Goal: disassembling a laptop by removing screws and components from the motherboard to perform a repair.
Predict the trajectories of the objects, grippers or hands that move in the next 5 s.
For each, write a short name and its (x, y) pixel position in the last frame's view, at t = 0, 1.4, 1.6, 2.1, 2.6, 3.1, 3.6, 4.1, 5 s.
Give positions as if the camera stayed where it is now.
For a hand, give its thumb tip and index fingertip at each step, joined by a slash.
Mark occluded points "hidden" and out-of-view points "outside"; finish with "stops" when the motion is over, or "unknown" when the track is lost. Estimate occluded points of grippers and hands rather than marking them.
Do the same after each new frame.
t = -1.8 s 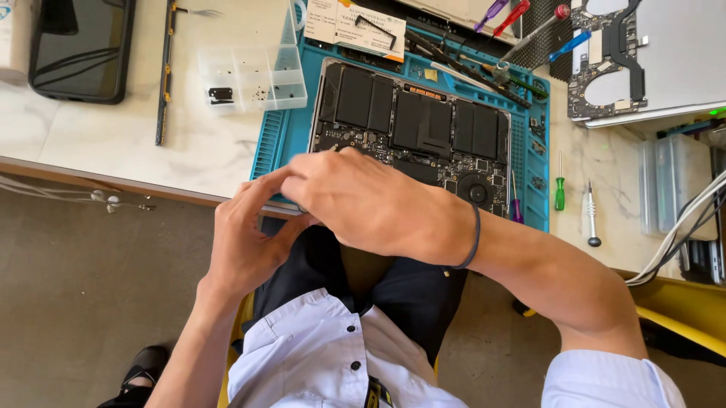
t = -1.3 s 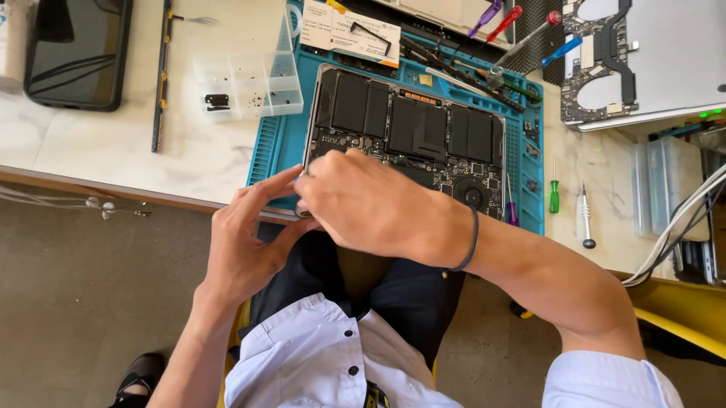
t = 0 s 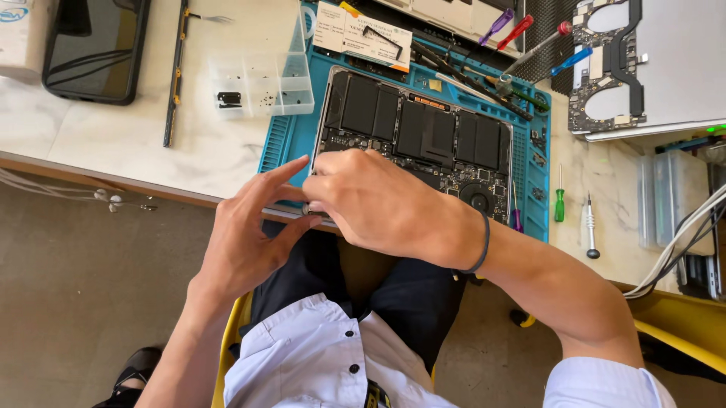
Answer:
slim silver screwdriver: hidden (586, 225) (583, 227) (561, 234) (581, 215) (575, 212) (570, 225) stops
left hand: (315, 219)/(305, 158) (291, 89)/(300, 88) (316, 105)/(308, 105) (337, 214)/(334, 202) (320, 182)/(315, 166) (404, 224)/(406, 217) (407, 216)/(417, 214) (398, 237)/(411, 227) (376, 255)/(382, 259)
right hand: (313, 200)/(318, 203) (584, 224)/(595, 215) (578, 224)/(588, 209) (568, 244)/(554, 242) (579, 227)/(584, 223) (574, 223)/(577, 219) (557, 216)/(557, 218) (466, 228)/(458, 224) (444, 245)/(446, 237)

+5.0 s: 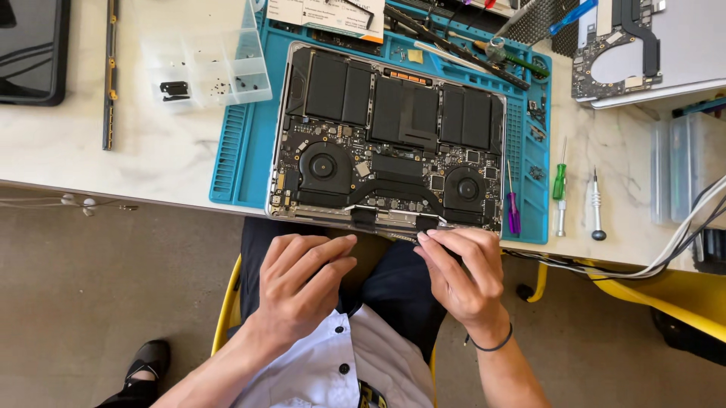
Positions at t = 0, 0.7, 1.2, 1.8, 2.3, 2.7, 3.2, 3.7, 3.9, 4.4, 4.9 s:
purple-handled screwdriver: (512, 204) (512, 204) (512, 204) (512, 204) (512, 204) (544, 185) (474, 224) (464, 220) (457, 219) (440, 214) hidden
left hand: (338, 262)/(348, 265) (283, 215)/(278, 210) (289, 161)/(282, 133) (372, 222)/(383, 207) (404, 251)/(420, 229) (408, 255)/(423, 234) stops
right hand: (420, 242)/(421, 235) (431, 248)/(430, 235) (528, 210)/(527, 195) (444, 243)/(437, 229) (533, 206)/(531, 194) (554, 199)/(549, 187) (492, 219)/(488, 216) (479, 217)/(478, 215) (470, 215)/(477, 221) (443, 209)/(470, 217) (447, 212)/(475, 221)

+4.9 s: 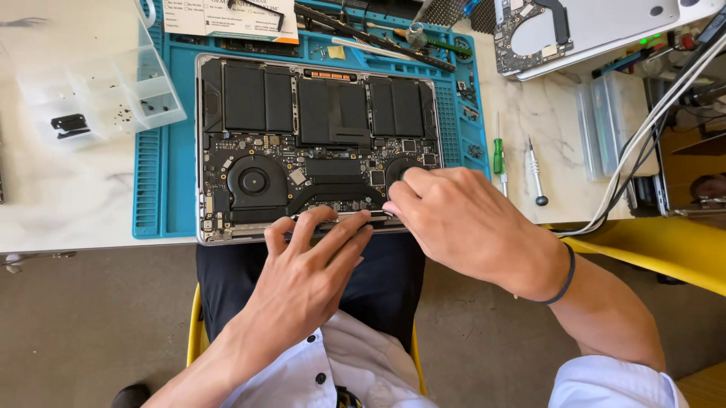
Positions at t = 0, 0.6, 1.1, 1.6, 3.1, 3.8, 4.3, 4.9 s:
left hand: (351, 255)/(367, 229) (351, 258)/(367, 230) (347, 254)/(364, 230) (344, 256)/(363, 227) (371, 206)/(384, 172) (359, 202)/(384, 162) (356, 205)/(386, 164) (365, 200)/(391, 160)
right hand: (386, 206)/(415, 210) (383, 204)/(416, 209) (382, 202)/(413, 207) (415, 192)/(405, 209) (396, 195)/(403, 199) (390, 203)/(402, 211) (403, 194)/(402, 200) (395, 209)/(402, 197)

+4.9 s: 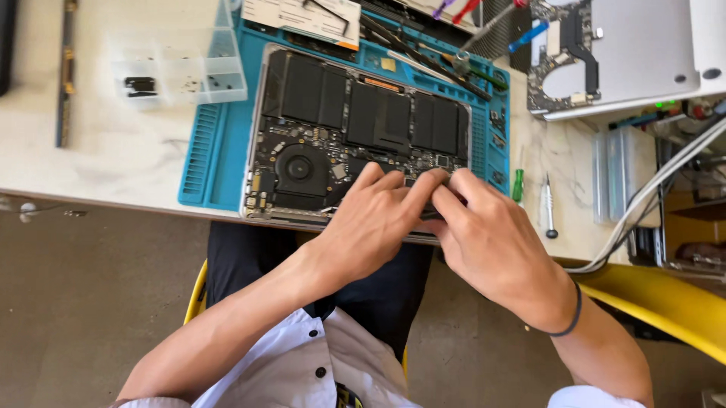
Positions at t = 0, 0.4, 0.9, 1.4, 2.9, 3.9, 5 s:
left hand: (404, 206)/(438, 172) (399, 206)/(441, 171) (386, 209)/(447, 170) (122, 66)/(94, 29) (317, 193)/(317, 183) (356, 220)/(405, 186) (398, 230)/(421, 174)
right hand: (432, 218)/(441, 208) (444, 205)/(443, 214) (466, 198)/(465, 197) (467, 209)/(468, 205) (415, 210)/(416, 216) (414, 208)/(418, 212) (433, 201)/(422, 209)

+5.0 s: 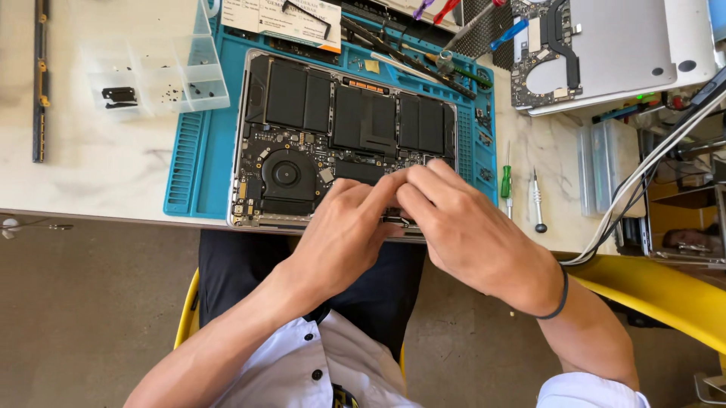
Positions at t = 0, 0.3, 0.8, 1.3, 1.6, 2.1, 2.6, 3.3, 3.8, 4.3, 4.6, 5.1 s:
left hand: (388, 231)/(408, 175) (353, 219)/(397, 178) (347, 222)/(394, 180) (353, 220)/(397, 182) (359, 216)/(400, 175) (362, 213)/(406, 169) (372, 217)/(407, 169) (367, 212)/(401, 173) (362, 210)/(405, 171) (379, 207)/(410, 169) (361, 211)/(412, 170) (325, 199)/(379, 145)
right hand: (421, 202)/(410, 210) (397, 206)/(410, 219) (392, 213)/(409, 210) (397, 211)/(405, 215) (392, 208)/(417, 213) (411, 211)/(410, 207) (393, 218)/(408, 210) (410, 209)/(408, 214) (407, 210)/(409, 219) (397, 215)/(402, 212) (405, 208)/(417, 225) (440, 209)/(436, 205)

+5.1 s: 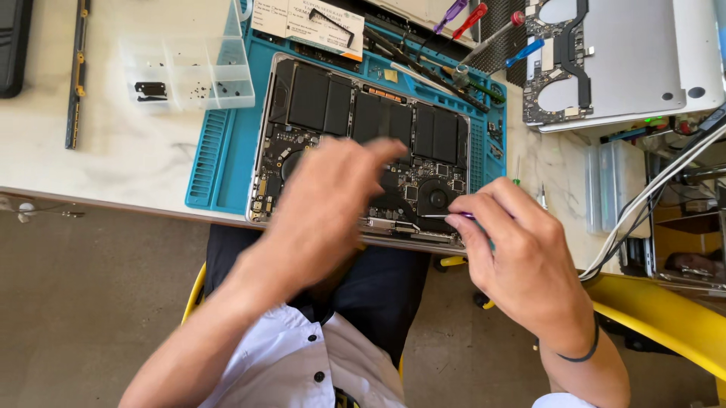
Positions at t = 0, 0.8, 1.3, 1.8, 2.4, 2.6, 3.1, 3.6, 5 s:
purple-handled screwdriver: (451, 215) (417, 214) (368, 217) (367, 217) hidden hidden hidden hidden hidden
left hand: (344, 199)/(401, 149) (142, 90)/(133, 43) (142, 84)/(137, 52) (166, 92)/(163, 75) (354, 217)/(380, 170) (358, 214)/(385, 172) (330, 222)/(371, 190) (343, 217)/(357, 210) (324, 209)/(362, 178)
right hand: (456, 214)/(452, 210) (431, 216)/(416, 204) (375, 215)/(379, 211) (372, 214)/(377, 213) (390, 214)/(381, 231) (354, 221)/(386, 207) (363, 222)/(373, 230) (375, 208)/(377, 218) (381, 206)/(371, 213)

